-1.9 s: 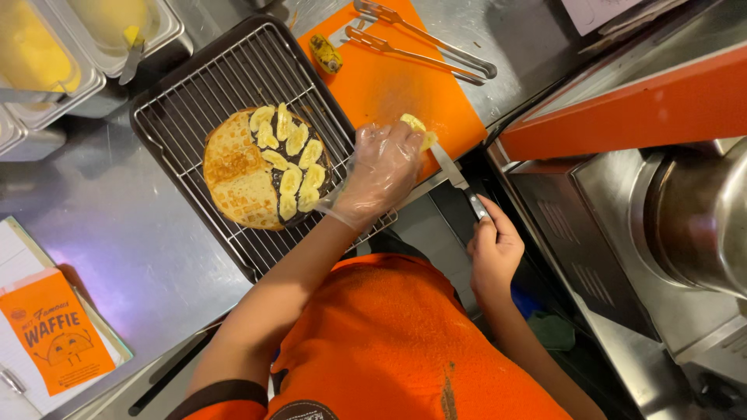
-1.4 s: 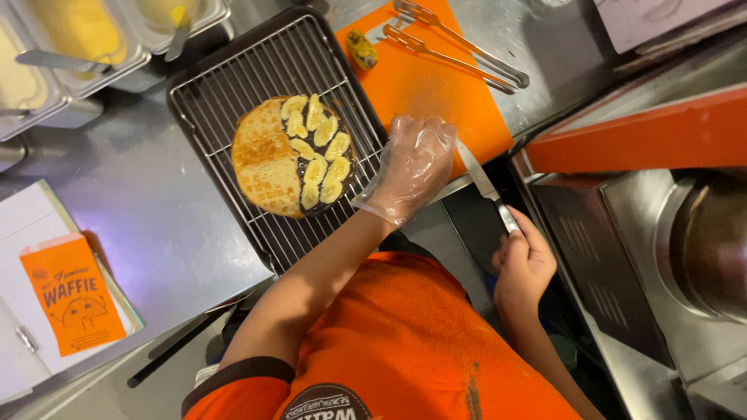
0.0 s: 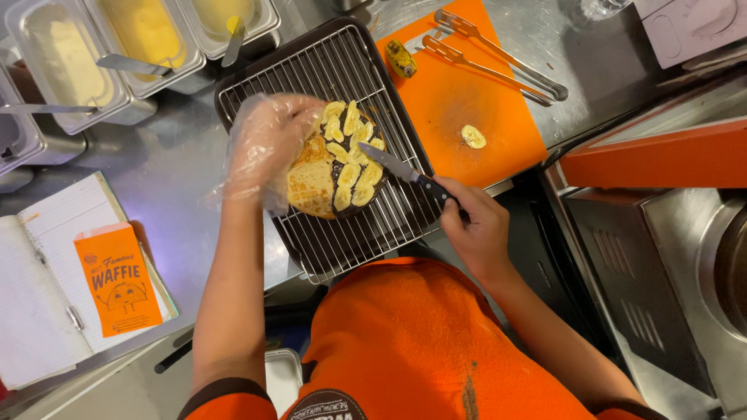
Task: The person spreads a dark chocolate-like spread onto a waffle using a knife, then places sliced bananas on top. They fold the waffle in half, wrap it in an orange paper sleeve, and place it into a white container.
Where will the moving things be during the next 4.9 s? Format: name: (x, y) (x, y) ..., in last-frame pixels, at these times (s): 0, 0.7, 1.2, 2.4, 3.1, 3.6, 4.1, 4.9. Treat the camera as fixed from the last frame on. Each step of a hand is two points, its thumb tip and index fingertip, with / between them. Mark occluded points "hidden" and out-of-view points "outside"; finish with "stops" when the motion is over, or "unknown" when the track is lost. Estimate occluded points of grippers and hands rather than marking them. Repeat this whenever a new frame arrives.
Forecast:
black-handled knife: (413, 176) (402, 157) (448, 178) (368, 132) (386, 139) (501, 197) (497, 186) (384, 181)
banana slice: (473, 136) (473, 136) (473, 136) (473, 136) (473, 136) (473, 136) (468, 139) (338, 155)
banana slice: (323, 114) (343, 114) (332, 113) (332, 113) (332, 107) (329, 110) stops
left hand: (322, 121)/(328, 113) (349, 104)/(350, 88) (306, 80)/(309, 77) (298, 109)/(295, 100) (327, 107)/(311, 96) (338, 92)/(313, 79) (460, 135)/(464, 122) (304, 156)/(328, 139)
right hand: (449, 199)/(441, 176) (431, 180)/(424, 157) (478, 207)/(476, 183) (398, 156)/(387, 130) (419, 164)/(409, 138) (523, 232)/(520, 211) (517, 218)/(513, 199) (410, 213)/(403, 188)

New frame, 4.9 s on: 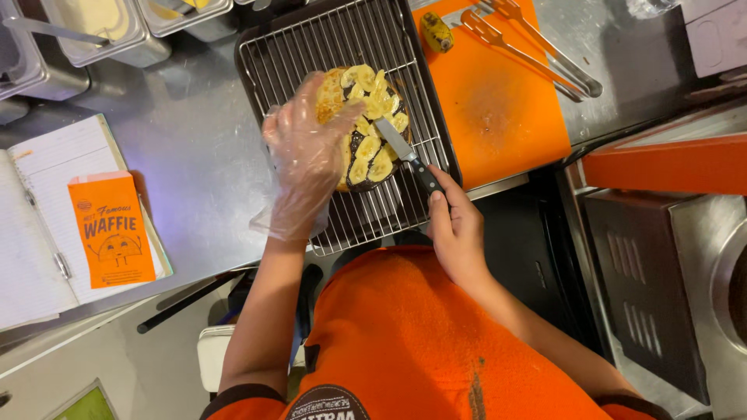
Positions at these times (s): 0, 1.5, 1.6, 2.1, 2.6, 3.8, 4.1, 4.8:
black-handled knife: (410, 159) (423, 190) (425, 193) (431, 191) (433, 194) (455, 173) (449, 168) (447, 150)
waffle: (356, 128) (356, 128) (356, 128) (356, 128) (356, 128) (331, 177) (360, 138) (365, 118)
banana slice: (368, 124) (366, 142) (366, 142) (366, 142) (366, 142) hidden hidden hidden
left hand: (330, 121)/(358, 105) (351, 148)/(365, 147) (354, 150)/(368, 146) (361, 152)/(372, 158) (361, 157)/(374, 160) (315, 183)/(309, 159) (379, 184)/(363, 143) (405, 128)/(390, 83)
right hand: (433, 195)/(428, 169) (454, 228)/(451, 202) (456, 228)/(452, 203) (464, 232)/(460, 206) (464, 233)/(461, 205) (465, 202)/(476, 180) (462, 196)/(472, 175) (455, 184)/(463, 160)

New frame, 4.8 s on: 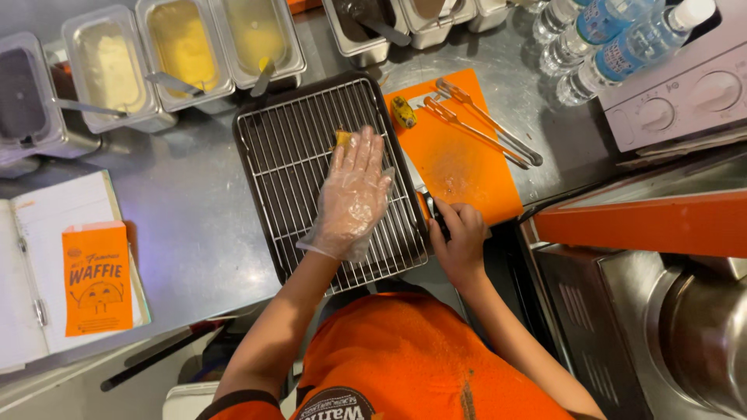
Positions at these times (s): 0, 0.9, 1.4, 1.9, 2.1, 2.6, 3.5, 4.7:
black-handled knife: (424, 192) (399, 214) stops
waffle: (355, 166) (344, 176) stops
metal tongs: (483, 125) (483, 125) (483, 125) (483, 125) (483, 125) (483, 125) (483, 125) (484, 107)
left hand: (388, 175)/(375, 139) (319, 282)/(373, 281) (313, 343)/(362, 330) (296, 341)/(351, 326) (291, 321)/(336, 312) (387, 282)/(382, 284) (381, 281)/(374, 273) (109, 271)/(55, 274)
right hand: (432, 224)/(437, 202) (401, 290)/(401, 288) (387, 332)/(388, 320) (402, 310)/(406, 307) (408, 299)/(412, 297) (390, 294)/(387, 276) (384, 253)/(391, 254) (501, 148)/(505, 134)

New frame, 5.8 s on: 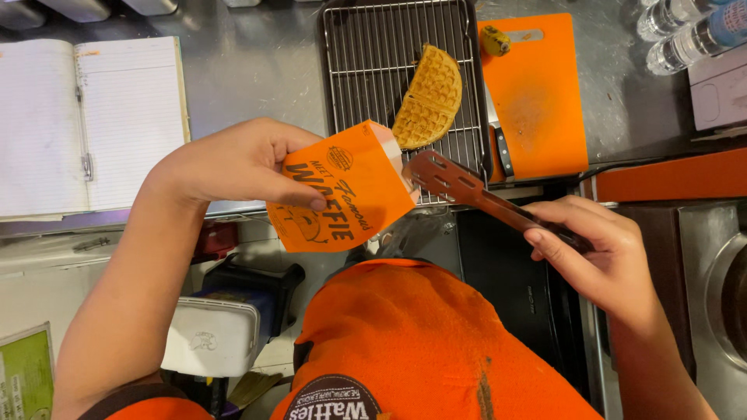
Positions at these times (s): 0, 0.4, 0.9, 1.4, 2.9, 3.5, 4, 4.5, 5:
waffle: (430, 99) (430, 99) (430, 99) (430, 99) (387, 60) (382, 92) (401, 158) (430, 143) (438, 143)
metal tongs: (496, 204) (456, 213) (476, 233) (464, 257) (445, 90) (439, 126) (456, 186) (467, 180) (477, 184)
orange paper sleeve: (341, 189) (327, 188) (407, 219) (389, 177) (257, 198) (215, 143) (254, 101) (325, 97) (357, 114)
left hand: (318, 204)/(346, 180) (353, 180)/(346, 180) (419, 219)/(396, 210) (384, 227)/(325, 115) (225, 197)/(204, 149) (181, 145)/(136, 115) (203, 95)/(191, 32) (277, 112)/(281, 81) (304, 141)/(327, 149)
right hand: (531, 233)/(527, 212) (498, 234)/(494, 217) (471, 249)/(466, 229) (460, 260)/(437, 263) (460, 106)/(458, 127) (460, 140)/(458, 148) (492, 202)/(483, 209) (496, 200)/(486, 205) (499, 203)/(488, 206)

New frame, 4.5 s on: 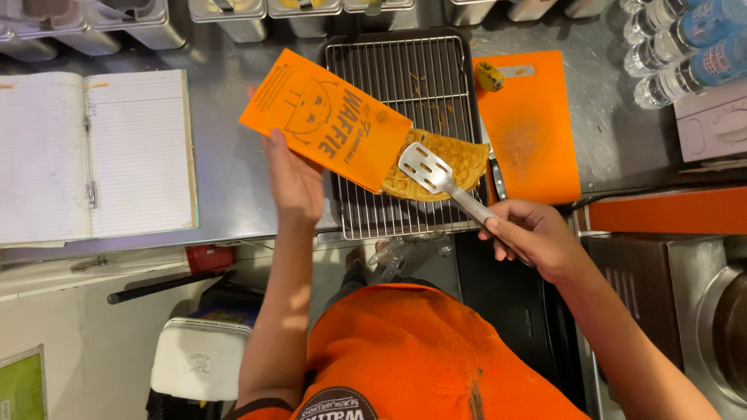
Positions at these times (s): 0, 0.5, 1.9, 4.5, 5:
waffle: (428, 163) (438, 164) (410, 188) hidden hidden
metal tongs: (465, 201) (473, 204) (480, 172) (446, 122) (446, 122)
orange paper sleeve: (328, 120) (358, 135) (411, 196) hidden hidden
left hand: (282, 134)/(286, 105) (307, 161)/(329, 169) (395, 202)/(405, 171) unknown
right hand: (494, 219)/(484, 224) (497, 223)/(485, 224) (529, 204)/(516, 181) outside outside

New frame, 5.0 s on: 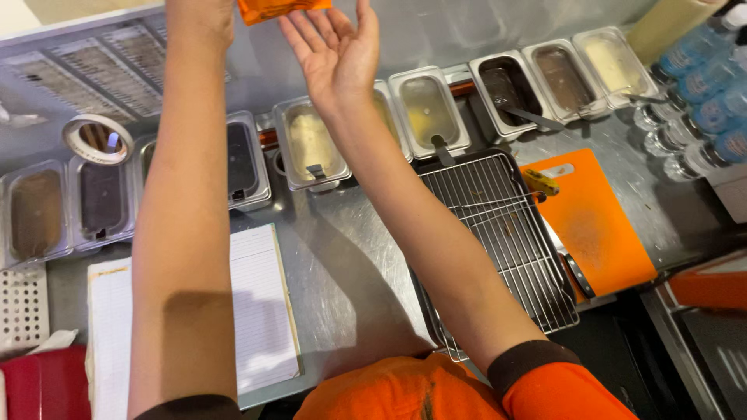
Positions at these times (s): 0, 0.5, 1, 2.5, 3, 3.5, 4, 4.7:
metal tongs: (493, 210) (493, 210) (503, 177) (427, 161) hidden hidden hidden hidden
right hand: (366, 5)/(327, 8) outside (564, 167)/(563, 152) (360, 385)/(328, 319) outside outside outside outside

